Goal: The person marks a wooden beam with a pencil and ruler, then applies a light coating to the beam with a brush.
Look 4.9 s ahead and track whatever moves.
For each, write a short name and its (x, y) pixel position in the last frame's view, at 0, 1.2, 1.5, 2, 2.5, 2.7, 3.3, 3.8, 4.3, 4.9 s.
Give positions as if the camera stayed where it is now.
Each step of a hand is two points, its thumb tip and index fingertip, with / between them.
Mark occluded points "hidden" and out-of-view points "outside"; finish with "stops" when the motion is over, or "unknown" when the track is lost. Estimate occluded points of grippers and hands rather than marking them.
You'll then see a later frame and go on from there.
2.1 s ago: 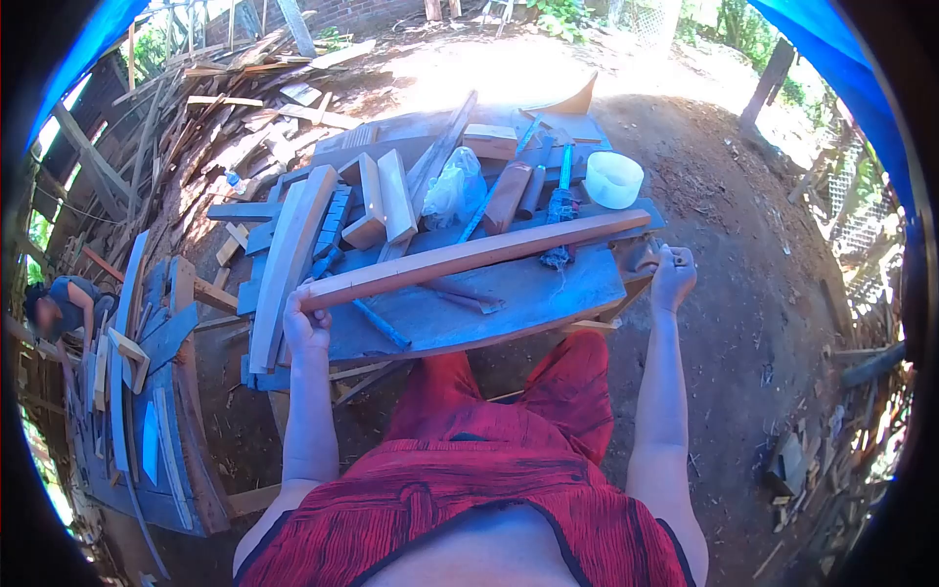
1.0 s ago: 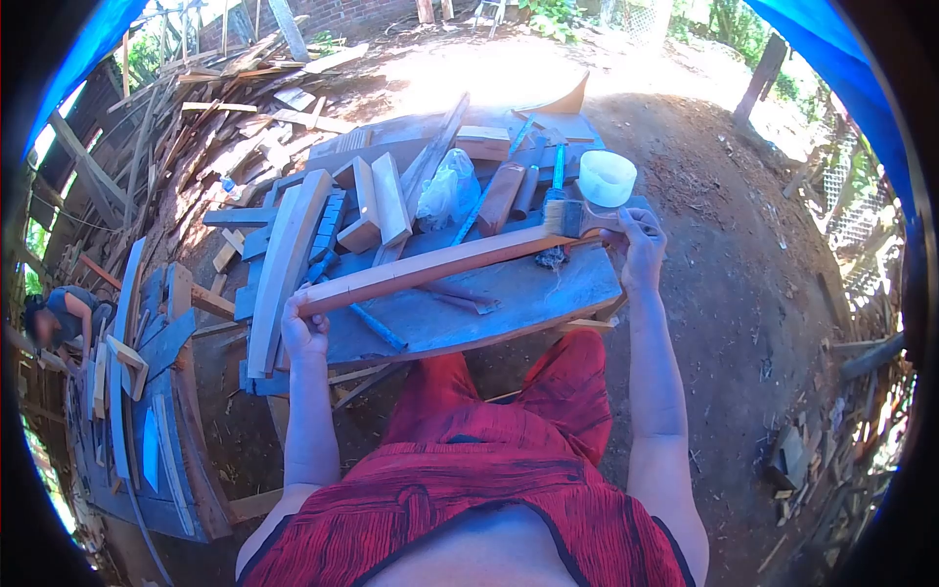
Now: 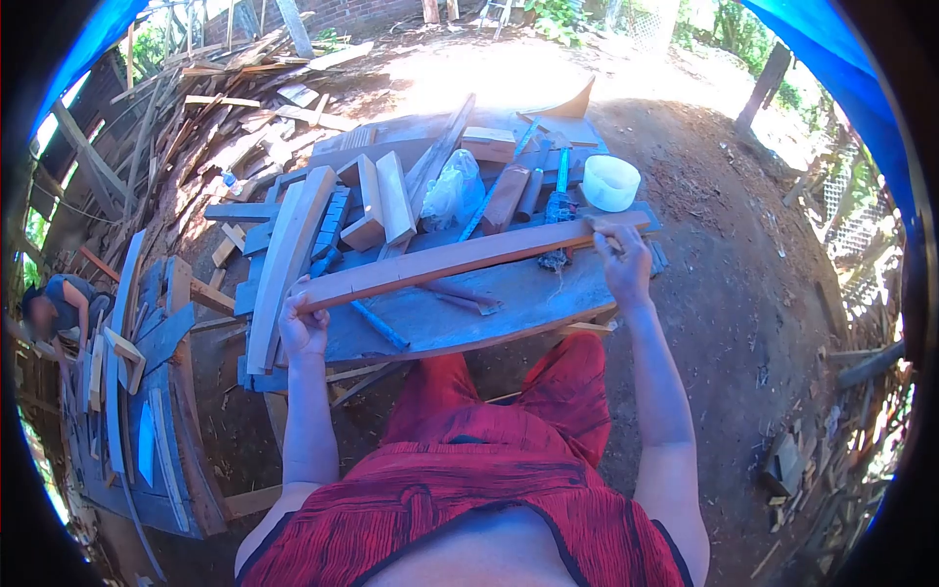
long reddish curved wooden beam: (469, 257) (497, 271) (497, 270) (362, 169) (340, 207) (335, 221) stops
wide paintbrush: (602, 232) (506, 308) (507, 310) (505, 308) (508, 314) (506, 315) (506, 307) stops
pale wide wooden beam: (298, 252) (298, 252) (298, 252) (298, 252) (298, 252) (298, 252) (291, 250) (289, 257) (313, 233) (432, 249)
left hand: (300, 295)/(304, 277) (364, 352)/(351, 326) (362, 354)/(345, 331) (329, 311)/(315, 307) (327, 321)/(315, 323) (328, 321)/(318, 325) (286, 332)/(256, 308) (293, 334)/(266, 326) (295, 329)/(289, 325) (387, 340)/(368, 310)
right hand: (601, 236)/(604, 230) (546, 265)/(543, 272) (549, 266)/(542, 275) (549, 268)/(543, 280) (551, 274)/(545, 283) (549, 272)/(544, 283) (548, 267)/(543, 279) (551, 275)/(546, 285) (551, 274)/(545, 284) (549, 266)/(544, 278)

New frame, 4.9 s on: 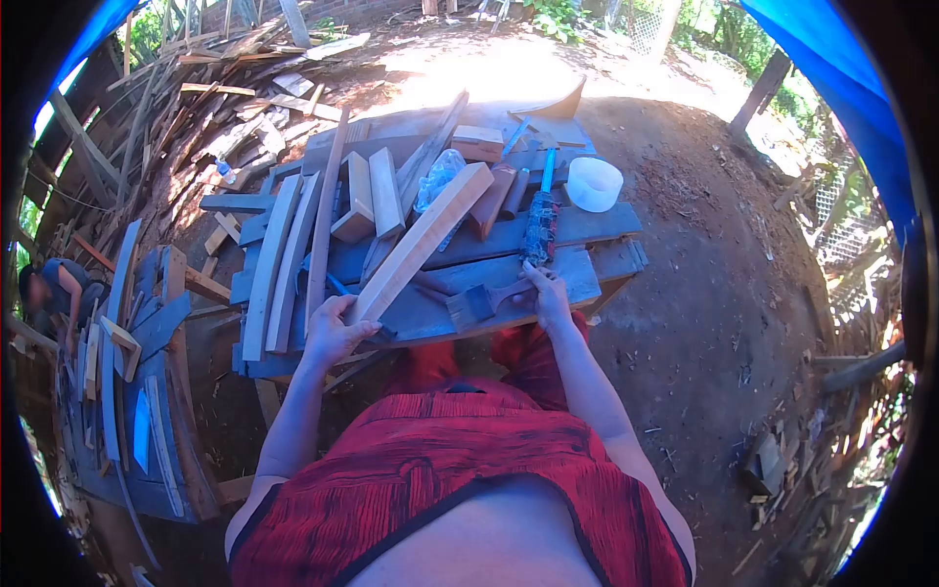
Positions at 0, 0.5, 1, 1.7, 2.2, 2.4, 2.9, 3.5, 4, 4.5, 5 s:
wide paintbrush: (489, 301) (489, 299) (489, 300) (493, 296) (493, 298) (504, 295) (642, 241) (500, 244) (422, 265) (601, 226) (555, 231)
pale wide wooden beam: (420, 244) (418, 258) (422, 258) (412, 246) (401, 217) (428, 222) (488, 241) (487, 241) (496, 242) (490, 244) (488, 248)
left hand: (376, 329)/(358, 301) (387, 343)/(360, 307) (378, 345)/(365, 316) (330, 317)/(347, 309) (278, 293)/(307, 282) (299, 279)/(329, 270) (371, 259)/(396, 258) (352, 253)/(396, 258) (338, 256)/(394, 260) (366, 266)/(392, 262) (366, 267)/(393, 265)
right hand: (528, 263)/(524, 275) (530, 264)/(524, 276) (533, 266)/(526, 277) (532, 262)/(526, 275) (535, 264)/(526, 275) (557, 259)/(542, 273) (698, 248)/(682, 250) (492, 251)/(501, 247) (444, 238)/(435, 245) (627, 213)/(621, 222) (550, 240)/(560, 237)

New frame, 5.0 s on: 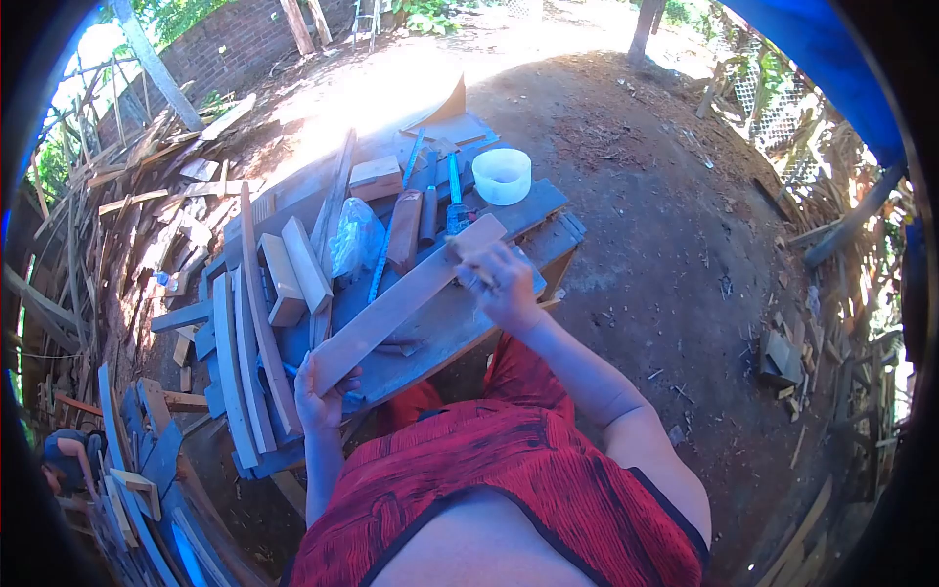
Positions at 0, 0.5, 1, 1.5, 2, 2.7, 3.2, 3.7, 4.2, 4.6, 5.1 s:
wide paintbrush: (464, 258) (406, 312) (541, 218) (453, 261) (336, 359) (448, 248) (511, 221) (408, 294) (472, 253) (565, 210) (393, 309)
left hand: (305, 358)/(329, 343) (303, 358)/(331, 343) (301, 359)/(331, 345) (292, 359)/(329, 346) (282, 363)/(330, 347) (297, 359)/(329, 344) (300, 359)/(331, 345) (295, 359)/(330, 347) (293, 359)/(330, 346) (291, 359)/(331, 346) (280, 363)/(328, 343)
right hand: (462, 269)/(471, 263) (427, 283)/(421, 292) (555, 203)/(555, 208) (442, 272)/(451, 264) (338, 352)/(342, 345) (481, 213)/(477, 223) (509, 213)/(516, 213) (409, 306)/(415, 295) (516, 222)/(507, 232) (592, 201)/(587, 209) (395, 326)/(396, 317)

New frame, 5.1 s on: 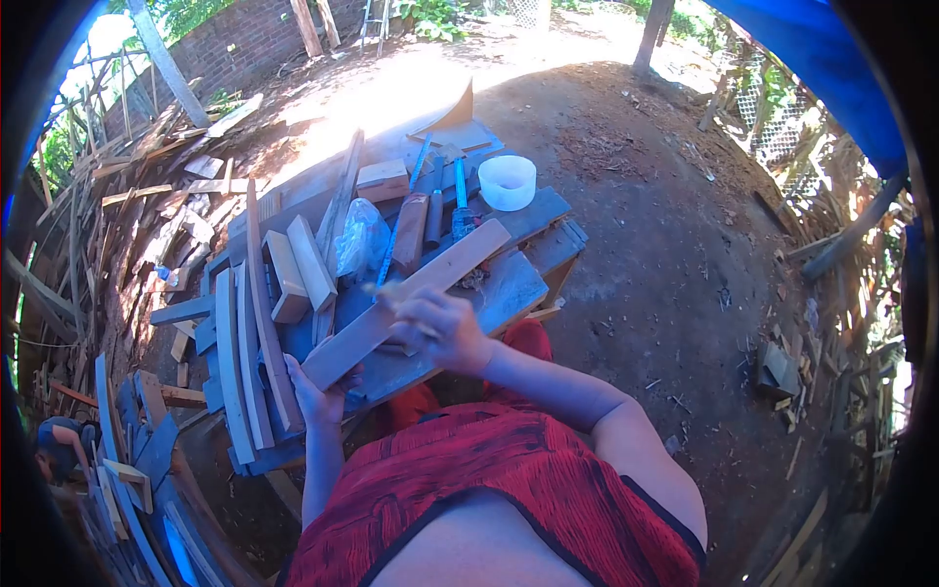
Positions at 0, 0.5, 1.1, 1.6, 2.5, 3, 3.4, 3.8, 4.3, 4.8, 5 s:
wide paintbrush: (401, 305) (363, 358) (527, 243) (405, 317) (406, 295) (492, 224) (400, 275) (344, 347) (494, 232) (453, 274) (405, 324)
right hand: (402, 322)/(403, 313) (382, 340)/(378, 343) (535, 238)/(536, 242) (405, 323)/(409, 317) (429, 274)/(426, 279) (489, 228)/(495, 223) (402, 292)/(408, 281) (355, 326)/(354, 331) (510, 219)/(507, 225) (455, 282)/(462, 276) (414, 327)/(419, 319)

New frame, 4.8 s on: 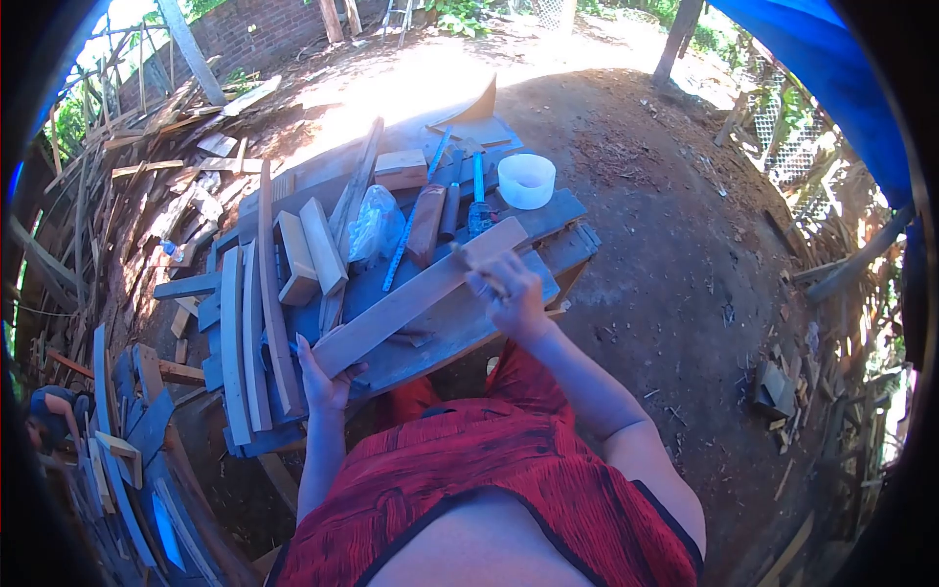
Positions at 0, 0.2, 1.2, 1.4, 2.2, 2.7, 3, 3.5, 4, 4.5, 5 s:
wide paintbrush: (472, 267) (421, 314) (532, 237) (538, 233) (396, 325) (401, 305) (464, 262) (551, 229) (486, 289) (386, 350) (420, 301)
right hand: (473, 275)/(481, 270) (430, 317)/(436, 310) (546, 232)/(547, 236) (540, 231)/(546, 231) (406, 324)/(409, 319) (424, 284)/(420, 290) (494, 243)/(487, 249) (560, 222)/(564, 224) (485, 297)/(493, 294) (402, 338)/(401, 341) (449, 275)/(441, 279)

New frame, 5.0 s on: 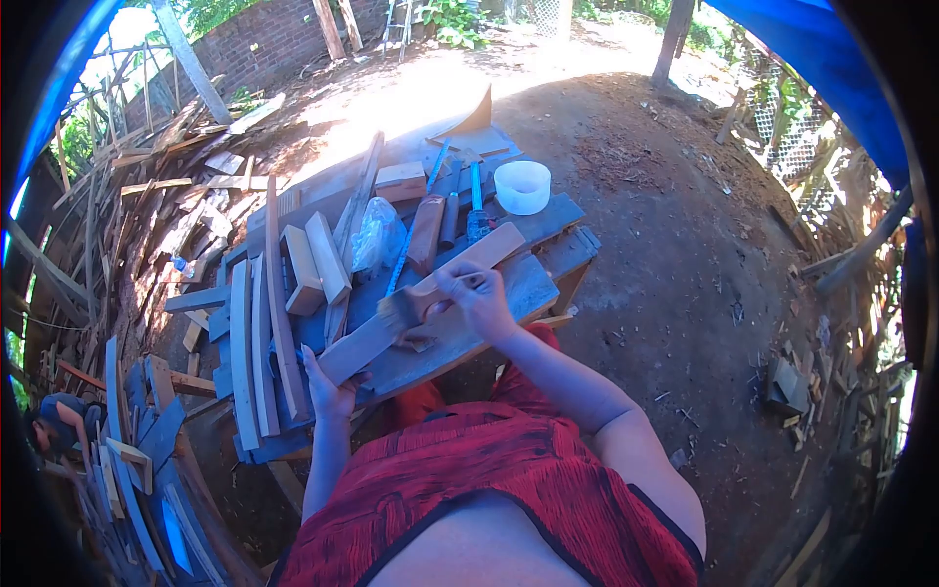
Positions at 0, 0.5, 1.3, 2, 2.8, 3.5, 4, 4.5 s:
wide paintbrush: (415, 304) (452, 271) (370, 307) (449, 246) (476, 243) (453, 261) (492, 229) (491, 234)
left hand: (300, 349)/(345, 340) (301, 349)/(344, 340) (304, 350)/(344, 341) (322, 351)/(348, 343) stops
right hand: (442, 277)/(435, 282) (466, 264)/(468, 265) (396, 275)/(394, 286) (451, 225)/(457, 235) (479, 221)/(483, 233) (465, 235)/(468, 246) (493, 220)/(501, 224) (503, 222)/(504, 228)

